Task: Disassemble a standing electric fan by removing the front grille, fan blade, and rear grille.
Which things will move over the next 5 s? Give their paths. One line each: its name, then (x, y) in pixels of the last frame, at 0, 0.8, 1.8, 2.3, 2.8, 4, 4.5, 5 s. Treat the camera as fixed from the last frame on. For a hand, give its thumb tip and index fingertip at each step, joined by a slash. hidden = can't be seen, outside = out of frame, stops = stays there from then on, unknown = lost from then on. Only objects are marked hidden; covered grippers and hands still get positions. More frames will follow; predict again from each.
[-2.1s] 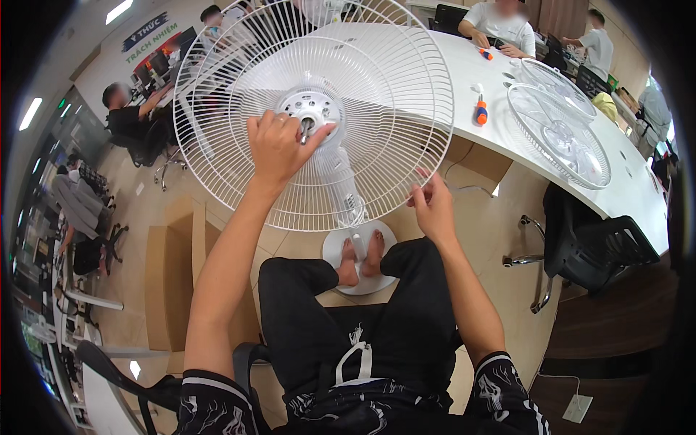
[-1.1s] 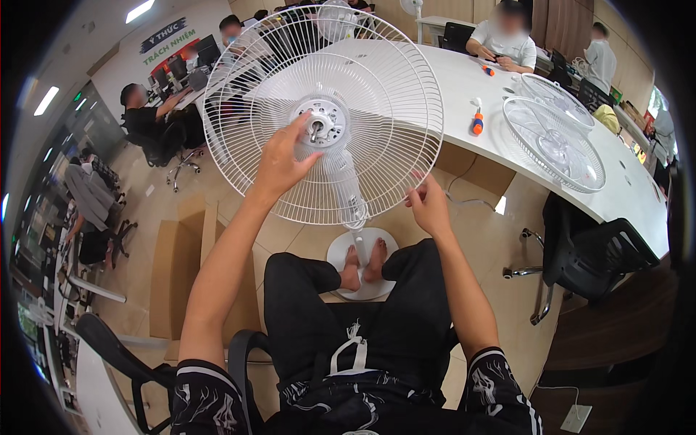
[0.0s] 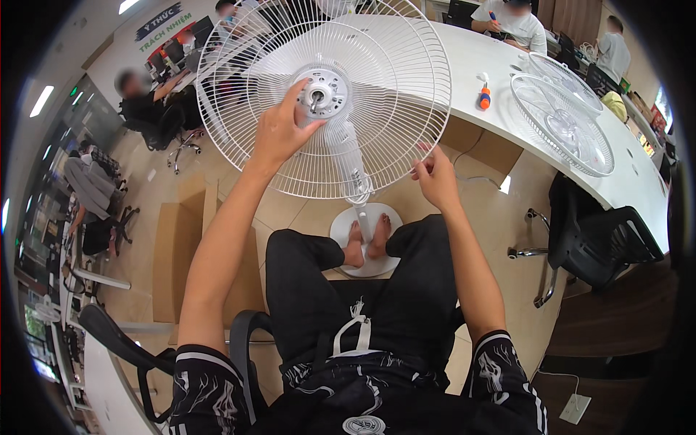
white wire rear fan grille: (322, 96) (320, 95) (332, 94) (330, 94) (350, 101) (566, 105) (556, 113) (556, 113)
white plastic grille lock nut: (318, 98) (315, 98) (268, 121) (229, 164) (200, 188) (392, 180) (449, 99) (451, 96)
left hand: (321, 130)/(305, 89) (324, 115)/(314, 85) (287, 128)/(252, 109) (213, 163)/(231, 151) (180, 191)/(206, 170) (402, 196)/(391, 169) (457, 105)/(444, 91) (444, 133)/(433, 118)
right hand: (417, 162)/(419, 146) (415, 162)/(418, 146) (424, 152)/(434, 143) (415, 151)/(423, 112) (457, 188)/(466, 148) (585, 144)/(582, 146) (596, 157)/(587, 164) (513, 217)/(509, 220)

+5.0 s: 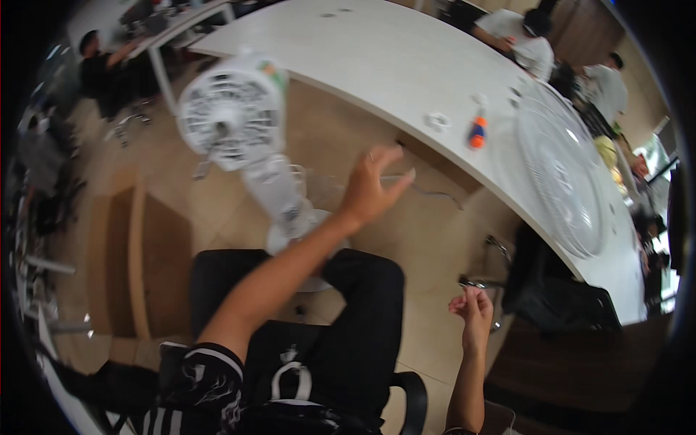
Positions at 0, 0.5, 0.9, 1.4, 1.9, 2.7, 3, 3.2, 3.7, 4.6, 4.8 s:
left hand: (408, 178)/(397, 152) (214, 220)/(209, 206) (252, 277)/(248, 270) (261, 287)/(254, 274) (264, 215)/(254, 168) (285, 201)/(272, 164) (286, 210)/(287, 168) (291, 200)/(282, 172) (268, 205)/(270, 164) (273, 233)/(275, 235) (285, 230)/(286, 231)
right hand: (470, 288)/(463, 289) (316, 290)/(317, 283) (316, 280)/(320, 277) (305, 278)/(312, 275) (325, 281)/(332, 278) (307, 275)/(313, 273) (302, 277)/(308, 274) (308, 277)/(313, 274) (332, 282)/(337, 280) (308, 285)/(316, 281) (322, 289)/(330, 284)

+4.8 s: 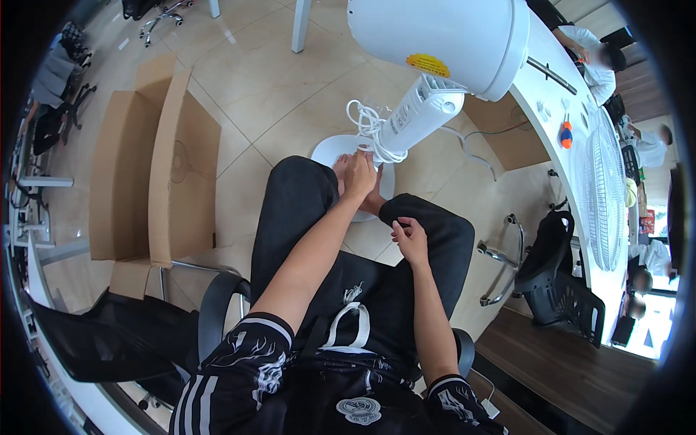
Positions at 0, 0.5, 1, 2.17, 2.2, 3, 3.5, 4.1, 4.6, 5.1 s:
left hand: (369, 153)/(366, 154) (367, 151)/(363, 147) (364, 153)/(361, 153) (356, 144)/(359, 158) (355, 143)/(358, 157) (361, 146)/(362, 159) (363, 151)/(359, 153) (363, 152)/(363, 151) (355, 144)/(360, 155) (367, 145)/(360, 154)
right hand: (395, 224)/(399, 221) (389, 226)/(395, 222) (387, 226)/(392, 222) (385, 226)/(391, 219) (386, 225)/(391, 219) (384, 227)/(390, 219) (383, 230)/(389, 221) (380, 233)/(388, 223) (377, 231)/(383, 220) (393, 201)/(410, 191)

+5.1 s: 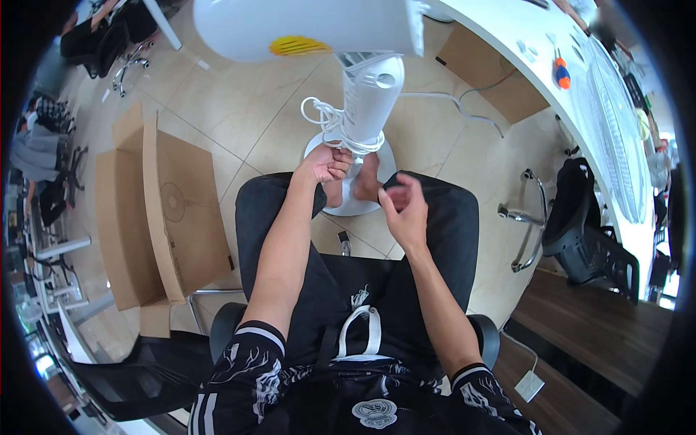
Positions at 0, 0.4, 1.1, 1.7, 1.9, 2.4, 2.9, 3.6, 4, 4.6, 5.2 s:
white standing fan body with motor: (369, 98) (367, 89) (340, 115) (373, 107) (380, 109) (373, 99) (378, 110) (385, 136) (362, 99) (357, 110) (360, 108)
left hand: (346, 139)/(339, 151) (348, 137)/(343, 152) (342, 151)/(332, 121) (342, 161)/(335, 120) (349, 165)/(346, 132) (347, 160)/(344, 131) (355, 166)/(345, 138) (322, 191)/(313, 146) (311, 204)/(310, 167) (308, 202)/(306, 165) (308, 205)/(309, 182)
right hand: (380, 195)/(398, 179) (346, 111)/(365, 101) (389, 99)/(391, 78) (350, 164)/(364, 154) (353, 162)/(360, 161) (348, 160)/(355, 162) (355, 159)/(360, 156) (371, 158)/(370, 156) (369, 159)/(366, 158) (371, 154)/(370, 154) (371, 157)/(376, 160)

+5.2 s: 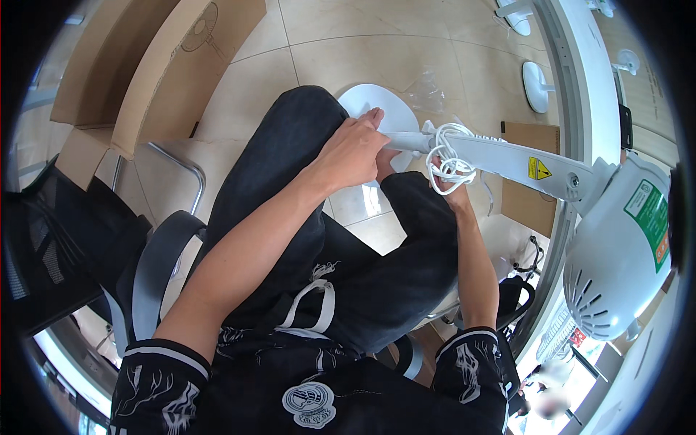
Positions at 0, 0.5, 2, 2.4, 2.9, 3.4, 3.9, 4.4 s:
white standing fan body with motor: (517, 163) (519, 163) (522, 163) (518, 159) (451, 137) (528, 149) (517, 147) (518, 148)
left hand: (364, 158)/(384, 139) (369, 152)/(382, 142) (359, 159)/(368, 158) (353, 156)/(372, 140) (462, 179)/(458, 148) (489, 157)/(497, 130) (473, 151)/(498, 126) (367, 167)/(378, 138)
right hand: (433, 163)/(430, 166) (437, 160)/(432, 159) (447, 161)/(442, 166) (444, 160)/(435, 158) (429, 150)/(418, 150) (418, 146)/(411, 148) (417, 139)/(407, 143) (411, 137)/(405, 140)

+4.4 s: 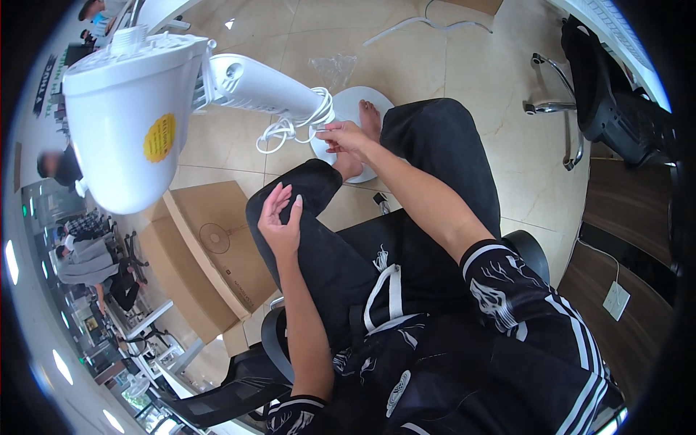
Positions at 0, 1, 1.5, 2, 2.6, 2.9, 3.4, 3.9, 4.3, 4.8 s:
small white thumb screw: (320, 130) (315, 130) (325, 126) (346, 126) (373, 136) (366, 145) (360, 140) (356, 141) (361, 147) (359, 151)
left hand: (299, 200)/(281, 184) (314, 205)/(314, 184) (332, 201)/(333, 180) (318, 135)/(319, 132) (315, 133)/(315, 130) (327, 124)/(330, 125) (326, 132)/(326, 130) (320, 130)/(327, 128) (324, 125)/(310, 127) (323, 123)/(309, 127)
right hand: (318, 133)/(325, 134) (319, 126)/(317, 135) (326, 125)/(327, 128) (351, 123)/(347, 127) (375, 134)/(372, 139) (366, 135)/(362, 139) (361, 136)/(360, 143) (357, 138)/(355, 145) stops

